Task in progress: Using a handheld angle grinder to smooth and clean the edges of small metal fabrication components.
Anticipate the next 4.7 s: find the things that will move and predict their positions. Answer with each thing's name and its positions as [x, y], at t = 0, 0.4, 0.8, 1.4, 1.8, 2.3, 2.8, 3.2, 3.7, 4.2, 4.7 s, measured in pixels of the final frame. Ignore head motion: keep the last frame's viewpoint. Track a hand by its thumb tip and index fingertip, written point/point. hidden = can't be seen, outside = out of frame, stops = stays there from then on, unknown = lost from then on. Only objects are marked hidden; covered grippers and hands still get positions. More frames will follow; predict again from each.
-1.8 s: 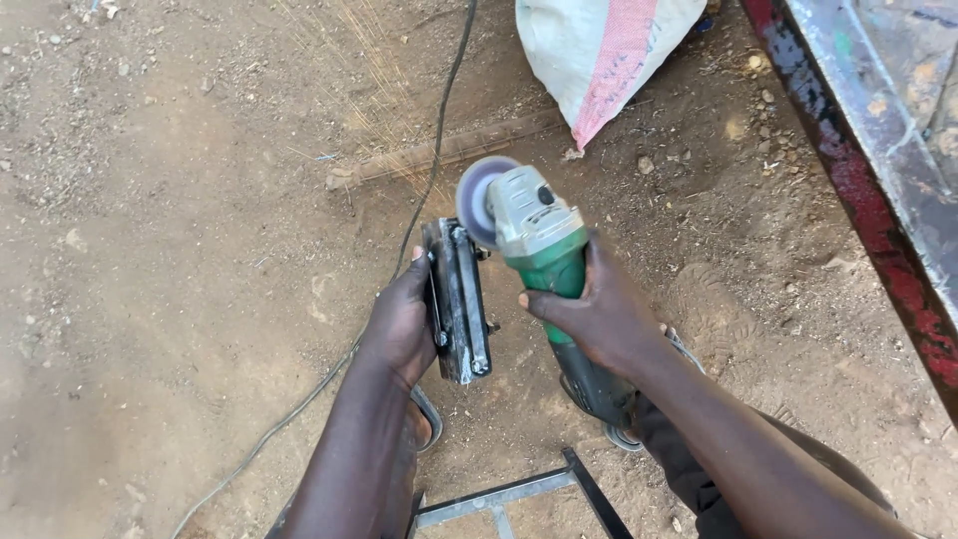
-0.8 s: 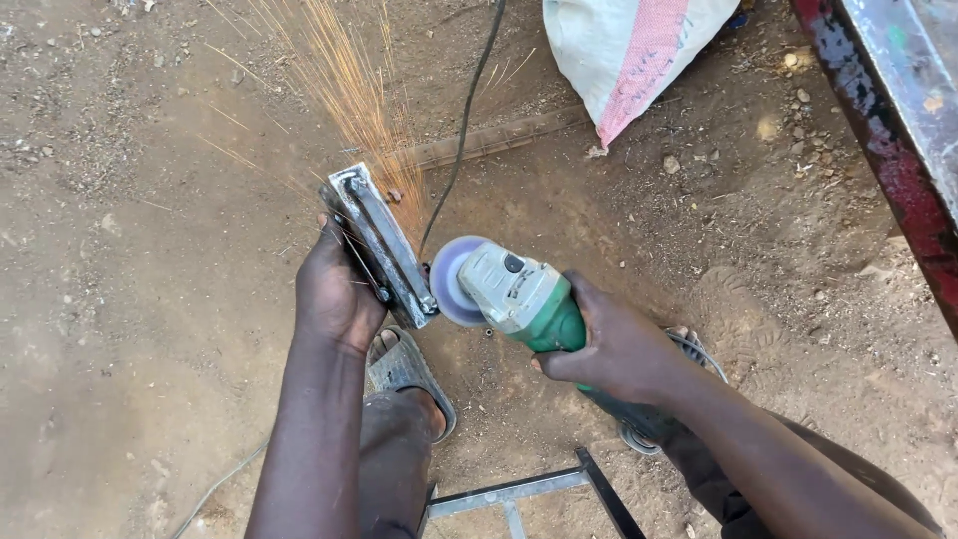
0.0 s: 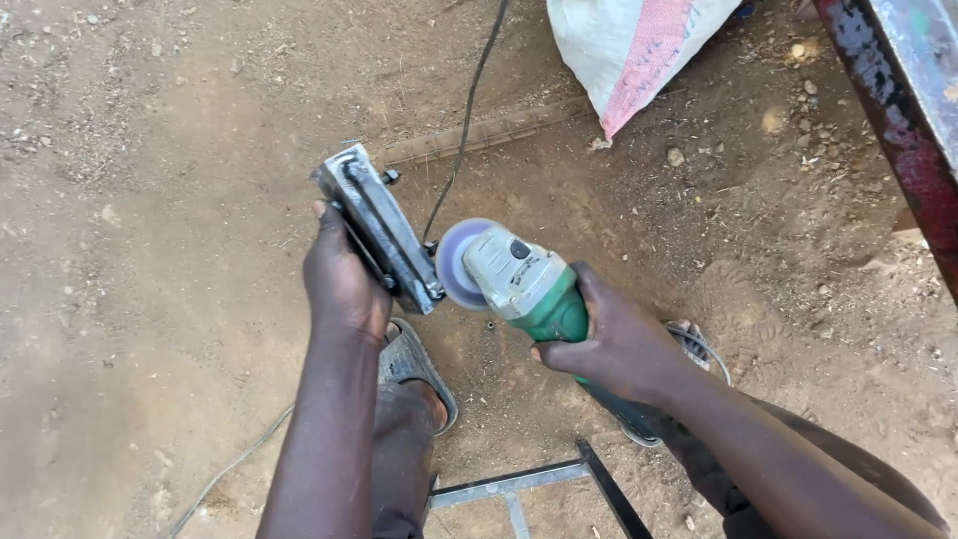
green angle grinder: [557, 314] [556, 317] [553, 314] [553, 317] [551, 322] [601, 285] [590, 291] [561, 311] [558, 313] [556, 317] [607, 322]
welded metal bracket with bolts: [380, 229] [383, 232] [379, 228] [379, 228] [365, 230] [320, 235] [306, 225] [362, 216] [371, 224] [373, 222] [407, 240]
left hand: [317, 205]/[360, 198] [321, 205]/[366, 195] [312, 207]/[353, 202] [317, 204]/[361, 193] [299, 211]/[339, 197] [288, 205]/[312, 228] [255, 201]/[289, 218] [293, 200]/[329, 186] [304, 207]/[340, 183] [308, 202]/[346, 178] [344, 185]/[405, 214]
right hand: [545, 357]/[550, 299] [540, 362]/[553, 296] [537, 359]/[554, 292] [539, 363]/[558, 297] [538, 362]/[554, 299] [573, 323]/[592, 263] [564, 328]/[584, 263] [540, 360]/[562, 287] [541, 353]/[563, 286] [544, 357]/[562, 292] [601, 287]/[557, 295]

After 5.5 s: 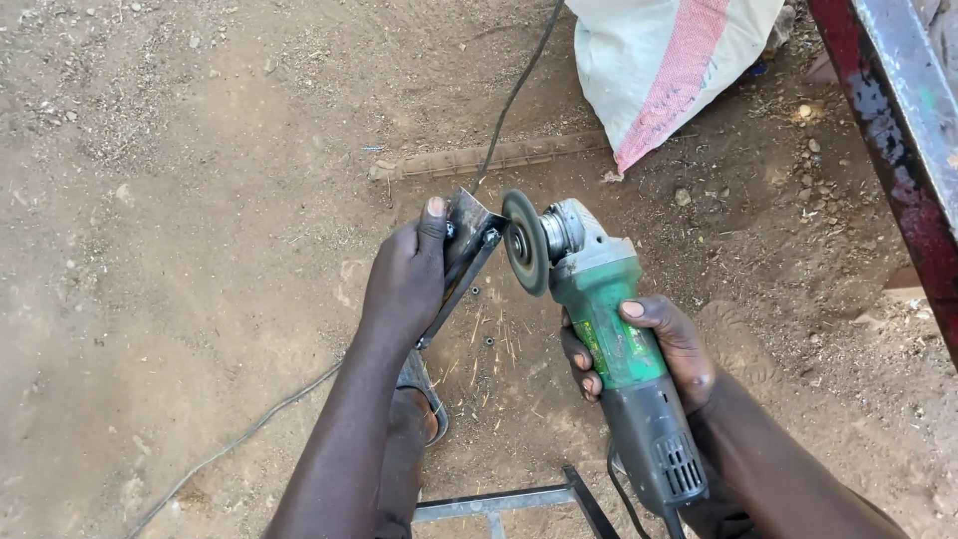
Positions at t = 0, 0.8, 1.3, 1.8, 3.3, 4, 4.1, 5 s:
green angle grinder: [617, 337] [615, 335] [610, 339] [618, 345] [611, 326] [589, 354] [591, 346] [600, 344]
welded metal bracket with bolts: [461, 262] [474, 276] [467, 277] [448, 271] [452, 287] [459, 283] stops
left hand: [432, 201]/[455, 262] [444, 208]/[477, 270] [430, 199]/[475, 253] [424, 201]/[451, 272] [430, 213]/[452, 254] [445, 221]/[466, 234] [444, 220]/[467, 235] [449, 224]/[474, 233]
right hand: [623, 307]/[566, 322] [616, 308]/[572, 325] [610, 315]/[561, 327] [611, 341]/[582, 320] [596, 348]/[585, 300] [568, 381]/[554, 327] [573, 371]/[559, 321] [586, 357]/[570, 320]

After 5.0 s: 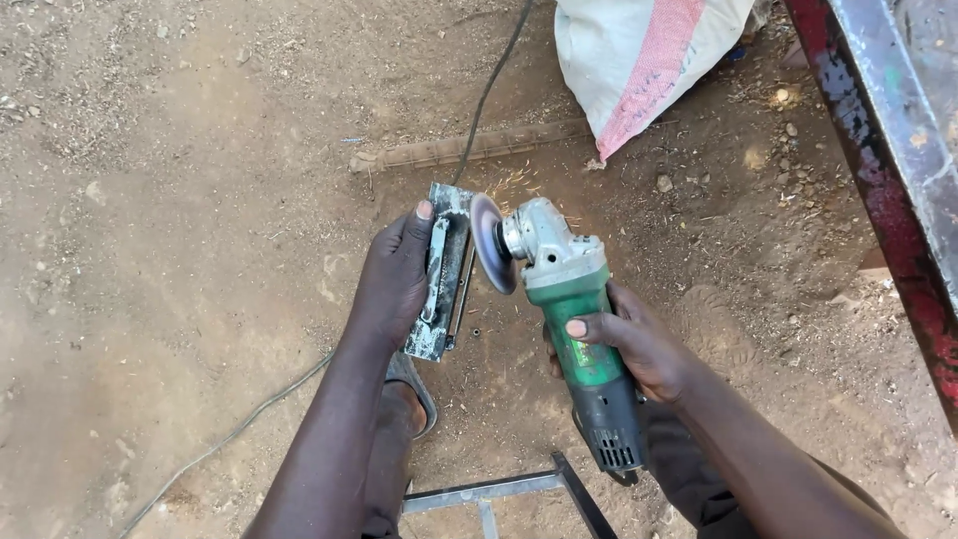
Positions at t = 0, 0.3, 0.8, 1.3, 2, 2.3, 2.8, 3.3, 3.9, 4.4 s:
green angle grinder: [578, 329] [573, 332] [569, 334] [596, 335] [574, 348] [594, 305] [582, 317] [575, 322] [587, 318] [589, 320]
welded metal bracket with bolts: [443, 273] [435, 271] [429, 267] [432, 281] [397, 242] [401, 246] [400, 226] [431, 251] [438, 256] [440, 257]
left hand: [424, 214]/[451, 223] [417, 210]/[445, 221] [408, 202]/[436, 217] [422, 214]/[445, 234] [349, 197]/[387, 211] [411, 246]/[409, 228] [391, 241]/[389, 235] [427, 262]/[426, 259] [436, 269]/[436, 268] [440, 273]/[439, 268]
right hand: [564, 342]/[549, 307] [562, 360]/[548, 311] [558, 343]/[541, 306] [587, 315]/[557, 304] [563, 337]/[538, 322] [582, 295]/[565, 293] [572, 314]/[558, 298] [566, 323]/[552, 298] [573, 314]/[557, 301] [569, 323]/[562, 296]

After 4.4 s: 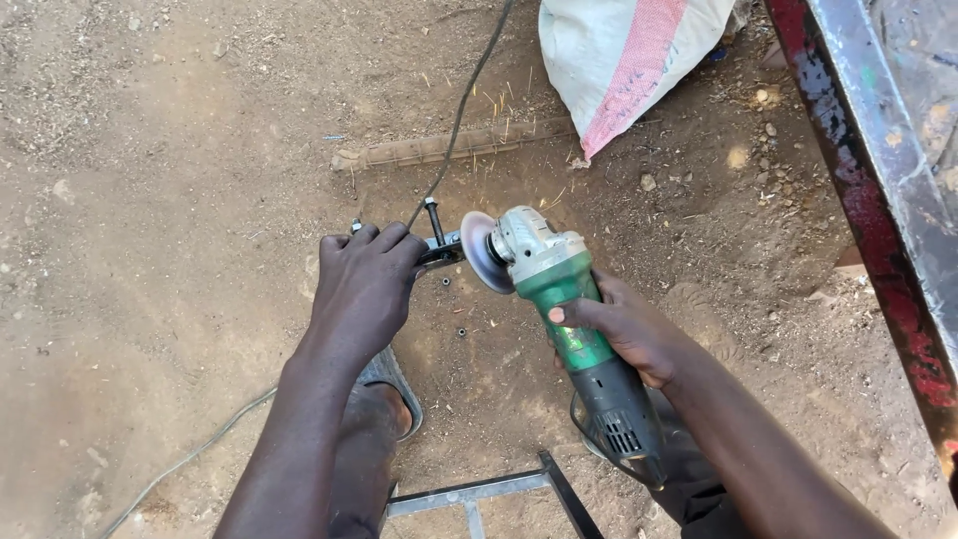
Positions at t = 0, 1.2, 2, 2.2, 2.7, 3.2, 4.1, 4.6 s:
green angle grinder: [573, 317] [575, 298] [581, 309] [580, 309] [574, 303] [573, 291] stops
welded metal bracket with bolts: [422, 255] [436, 257] [429, 232] [424, 227] [432, 239] [441, 254] [433, 248] [380, 231]
left hand: [422, 270]/[421, 265] [434, 258]/[437, 253] [428, 248]/[433, 243] [417, 246]/[426, 240] [426, 251]/[431, 241] [434, 258]/[436, 251] [428, 251]/[435, 247] [357, 204]/[367, 202]
right hand: [553, 321]/[546, 294] [542, 315]/[560, 267] [564, 303]/[561, 292] [559, 305]/[556, 291] [543, 320]/[553, 271] [545, 318]/[566, 262] [542, 315]/[569, 259] [546, 307]/[570, 264]

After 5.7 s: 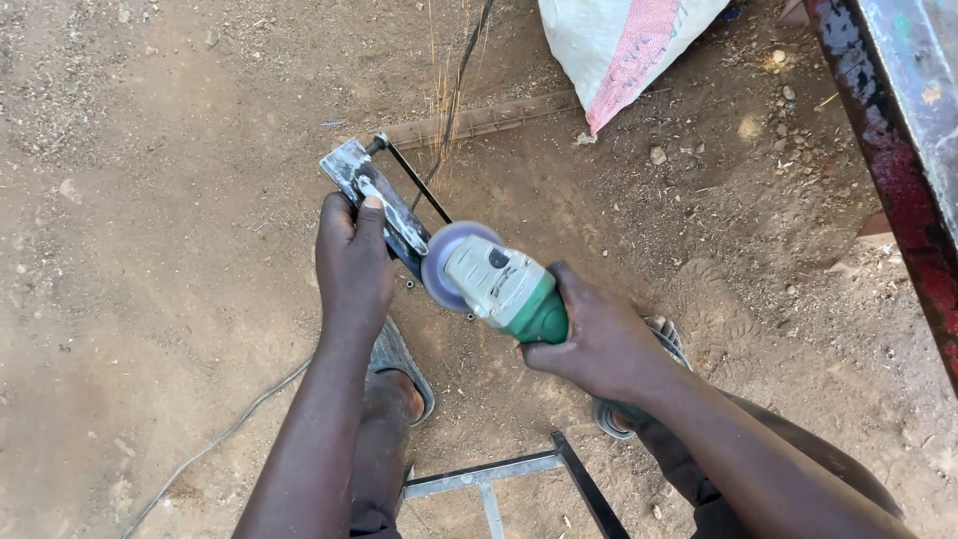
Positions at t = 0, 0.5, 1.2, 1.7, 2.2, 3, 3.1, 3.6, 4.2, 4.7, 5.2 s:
green angle grinder: [533, 311] [544, 299] [569, 282] [547, 302] [537, 312] [538, 311] [542, 320] [538, 310] [554, 312] stops
welded metal bracket with bolts: [383, 210] [331, 200] [357, 217] [412, 253] [404, 262] [411, 265] [405, 260] [405, 258] [407, 257] [415, 264] [415, 260]
left hand: [368, 203]/[381, 208] [306, 196]/[314, 193] [297, 186]/[331, 173] [375, 196]/[395, 215] [376, 207]/[403, 210] [384, 217]/[406, 215] [380, 217]/[403, 214] [381, 206]/[406, 205] [378, 183]/[415, 206] [394, 187]/[422, 219] [391, 190]/[425, 213]
right hand: [529, 361]/[536, 299] [525, 346]/[549, 293] [545, 309]/[571, 251] [537, 338]/[538, 271] [529, 358]/[523, 289] [529, 358]/[522, 282] [528, 364]/[517, 286] [532, 366]/[523, 288] [538, 338]/[528, 287] [554, 319]/[534, 284] [539, 336]/[532, 288]

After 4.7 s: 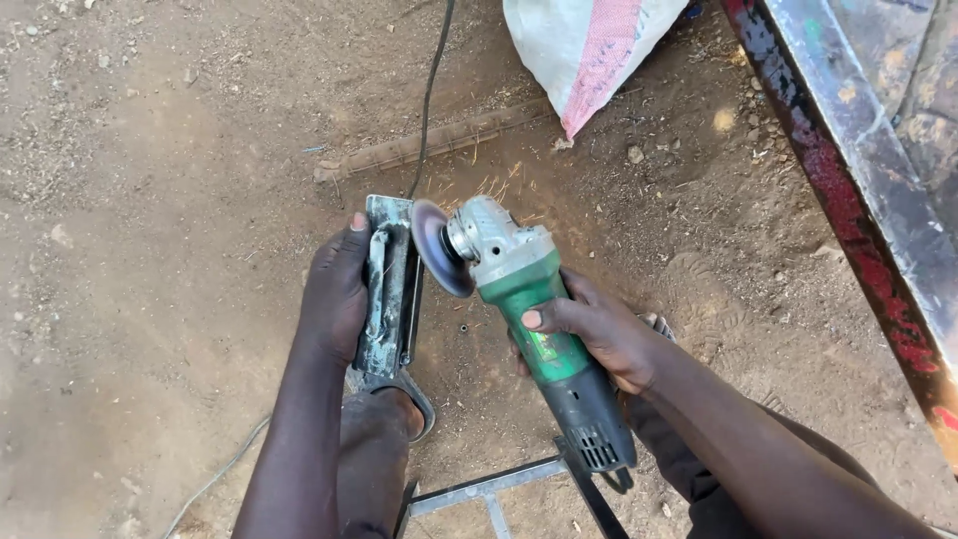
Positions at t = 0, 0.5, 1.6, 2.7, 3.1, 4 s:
green angle grinder: [536, 322] [531, 324] [518, 344] [599, 369] [604, 338] [575, 309]
welded metal bracket with bolts: [389, 287] [390, 283] [384, 282] [360, 350] [358, 413] hidden
left hand: [362, 214]/[393, 243] [360, 217]/[396, 236] [350, 226]/[379, 242] [322, 323]/[344, 314] [381, 329]/[393, 328] unknown
right hand: [525, 332]/[507, 298] [512, 350]/[507, 302] [513, 335]/[491, 320] [578, 329]/[575, 343] [603, 295]/[589, 303] [573, 289]/[554, 287]

